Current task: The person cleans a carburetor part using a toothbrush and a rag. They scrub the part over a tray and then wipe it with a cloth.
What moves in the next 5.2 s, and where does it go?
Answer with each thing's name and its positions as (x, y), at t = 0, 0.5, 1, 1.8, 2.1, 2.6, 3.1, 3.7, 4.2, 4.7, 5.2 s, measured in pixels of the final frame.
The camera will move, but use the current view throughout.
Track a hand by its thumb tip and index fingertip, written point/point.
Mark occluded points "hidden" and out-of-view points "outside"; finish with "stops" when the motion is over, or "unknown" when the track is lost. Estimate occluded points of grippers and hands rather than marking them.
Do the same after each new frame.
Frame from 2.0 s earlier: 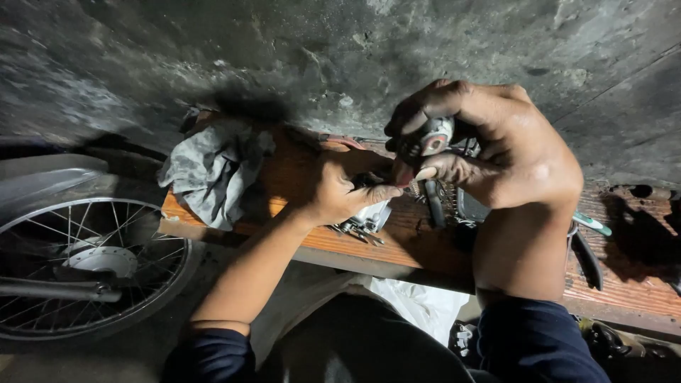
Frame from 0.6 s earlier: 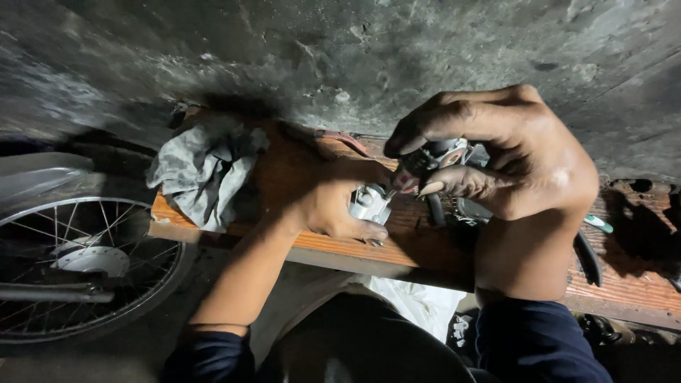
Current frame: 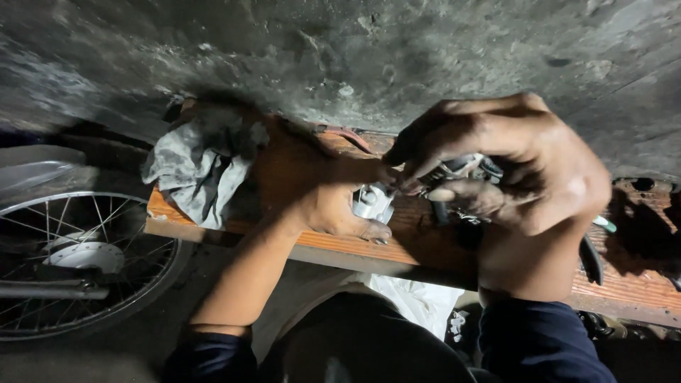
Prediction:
screwdriver with stars-and-stripes handle: (436, 176) (412, 146) (394, 159) (438, 148) (426, 152) (414, 159) (408, 190) (385, 173) (391, 187) (433, 170) (440, 165)
silver carburetor body: (372, 203) (370, 207) (373, 211) (373, 189) (370, 189) (374, 190) (381, 190) (378, 186) (376, 186) (368, 200) (363, 194)
left hand: (385, 235)/(377, 213) (381, 243)/(375, 211) (382, 244)/(357, 230) (394, 212)/(390, 170) (399, 209)/(391, 165) (397, 210)/(378, 195) (396, 216)/(363, 191) (392, 210)/(375, 203) (390, 208)/(383, 158) (370, 200)/(390, 171) (362, 198)/(375, 155)
right hand: (442, 183)/(415, 180) (445, 125)/(412, 143) (404, 132)/(398, 139) (529, 117)/(479, 104) (457, 109)/(450, 115) (430, 122)/(428, 134) (466, 183)/(431, 198) (409, 129)/(397, 132) (418, 143)/(410, 141) (488, 150)/(485, 85) (429, 135)/(444, 119)

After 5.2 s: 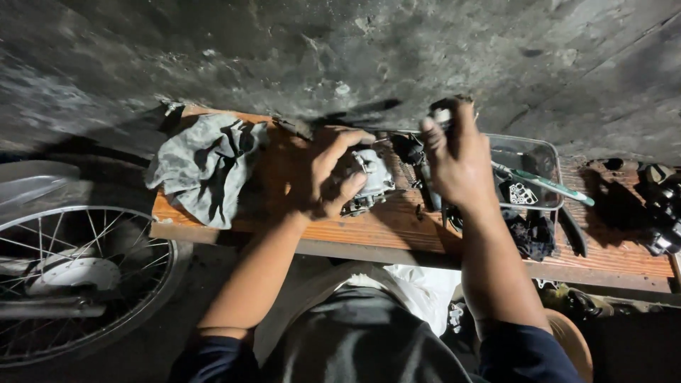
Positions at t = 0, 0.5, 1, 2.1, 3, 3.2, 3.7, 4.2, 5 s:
screwdriver with stars-and-stripes handle: (436, 149) (423, 199) (413, 213) (415, 222) (414, 223) (412, 222) (416, 225) (411, 217) (410, 221)
silver carburetor body: (367, 179) (369, 176) (345, 165) (343, 170) (349, 162) (341, 161) (349, 147) (353, 159) (350, 162)
left hand: (367, 182)/(376, 142) (382, 207)/(365, 148) (354, 181)/(316, 129) (342, 171)/(313, 136) (351, 146)/(330, 110) (341, 140)/(331, 113) (322, 150)/(331, 91) (331, 156)/(333, 106) (338, 169)/(340, 117)
right hand: (424, 121)/(436, 106) (403, 153)/(414, 137) (391, 169)/(402, 149) (381, 190)/(389, 154) (401, 196)/(396, 162) (397, 197)/(405, 176) (374, 191)/(382, 150) (386, 183)/(409, 164) (386, 187)/(395, 154)

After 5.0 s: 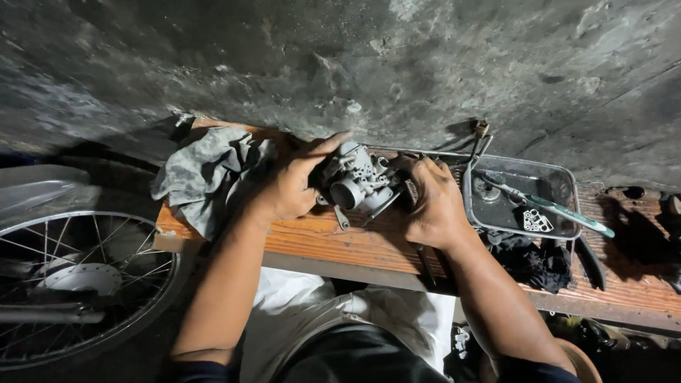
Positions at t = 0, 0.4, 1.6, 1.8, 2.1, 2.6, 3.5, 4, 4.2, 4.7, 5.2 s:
screwdriver with stars-and-stripes handle: (419, 248) (418, 249) (419, 242) (422, 243) (425, 244) (424, 242) (424, 235) stops
silver carburetor body: (359, 183) (355, 187) (340, 196) (341, 192) (340, 191) (342, 188) (360, 204) stops
left hand: (346, 189)/(351, 138) (330, 196)/(350, 147) (324, 208)/(352, 157) (326, 203)/(345, 152) (306, 220)/(338, 145) (342, 222)/(340, 148) (345, 232)/(342, 180) (362, 236)/(347, 182) (357, 236)/(342, 188) (364, 231)/(336, 189) (360, 244)/(336, 195)
right hand: (395, 209)/(405, 176) (388, 208)/(400, 187) (403, 213)/(400, 178) (410, 217)/(401, 177) (407, 217)/(399, 174) (391, 212)/(396, 177) (405, 189)/(405, 174) (405, 192)/(407, 177) (400, 212)/(396, 184) (385, 220)/(387, 174) (387, 212)/(384, 161)

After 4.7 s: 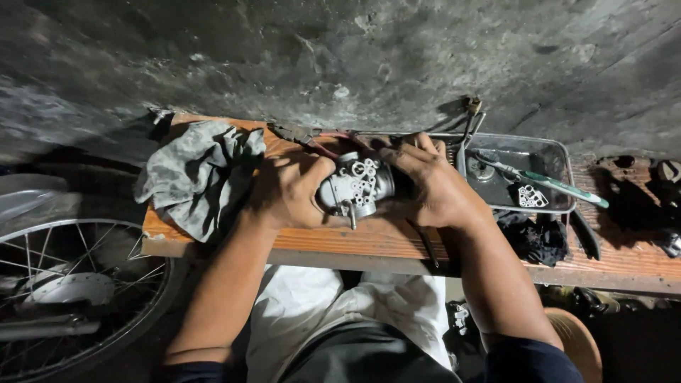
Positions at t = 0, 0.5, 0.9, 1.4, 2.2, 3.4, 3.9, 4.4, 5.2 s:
silver carburetor body: (354, 185) (352, 188) (352, 186) (351, 185) (348, 199) stops
green and white toothbrush: (541, 179) (541, 179) (541, 179) (541, 179) (541, 179) (576, 191) (591, 188) (577, 197) (567, 185)
small metal block with holes: (531, 197) (531, 197) (531, 197) (531, 197) hidden hidden (537, 172) (549, 154) (541, 155)
left hand: (359, 222)/(326, 180) (355, 235)/(326, 187) (359, 225)/(326, 181) (359, 218)/(335, 177) (454, 159)/(436, 140) (531, 187)/(539, 187) (529, 185)/(549, 164) (534, 171)/(558, 150) (537, 177)/(539, 152)
right hand: (379, 209)/(378, 161) (381, 200)/(374, 147) (385, 199)/(373, 145) (391, 199)/(374, 145) (523, 212)/(528, 170) (585, 206)/(592, 196) (607, 205)/(621, 193) (592, 205)/(590, 197) (588, 192)/(583, 185)

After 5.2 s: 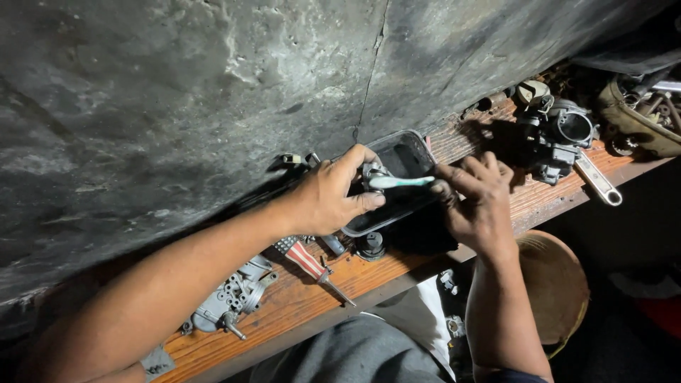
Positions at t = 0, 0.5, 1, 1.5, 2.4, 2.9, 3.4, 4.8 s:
green and white toothbrush: (421, 181) (425, 179) (415, 176) (410, 171) (433, 164) (436, 156) (396, 168) (397, 163)
small metal block with holes: (373, 177) (375, 177) (371, 179) (370, 181) (364, 178) (359, 178) (357, 171) (355, 172)
left hand: (380, 200)/(375, 170) (384, 189)/(386, 171) (380, 198)/(378, 171) (371, 195)/(371, 169) (363, 191)/(364, 156) (360, 187)/(375, 149) (360, 191)/(370, 158) (359, 192)/(368, 159)
right hand: (435, 187)/(433, 176) (437, 183)/(437, 170) (428, 180)/(429, 167) (425, 174)/(428, 162) (446, 166)/(457, 154) (447, 165)/(463, 145) (404, 165)/(420, 159) (407, 159)/(425, 148)

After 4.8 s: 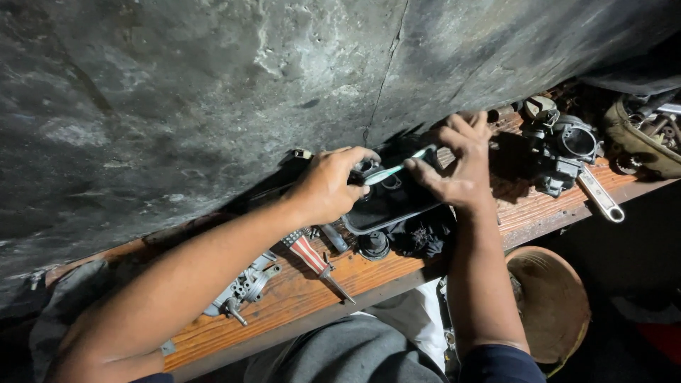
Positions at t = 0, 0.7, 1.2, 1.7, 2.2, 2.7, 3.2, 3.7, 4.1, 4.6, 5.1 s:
green and white toothbrush: (404, 166) (422, 154) (419, 154) (420, 153) (410, 164) (414, 165) (410, 169) (407, 171) (417, 167) (427, 164) (425, 162)
left hand: (367, 191)/(377, 160) (363, 188)/(373, 157) (365, 185)/(374, 154) (367, 183)/(378, 151) (373, 197)/(384, 161) (374, 191)/(387, 152) (373, 167)/(385, 151) (367, 165)/(382, 151) stops
right hand: (414, 163)/(432, 153) (430, 159)/(447, 150) (408, 166)/(427, 156) (426, 159)/(441, 150) (414, 163)/(432, 156) (415, 166)/(431, 156) (416, 167)/(428, 156) (408, 168)/(424, 157) (425, 163)/(440, 149) (434, 161)/(448, 150) (432, 160)/(447, 148)

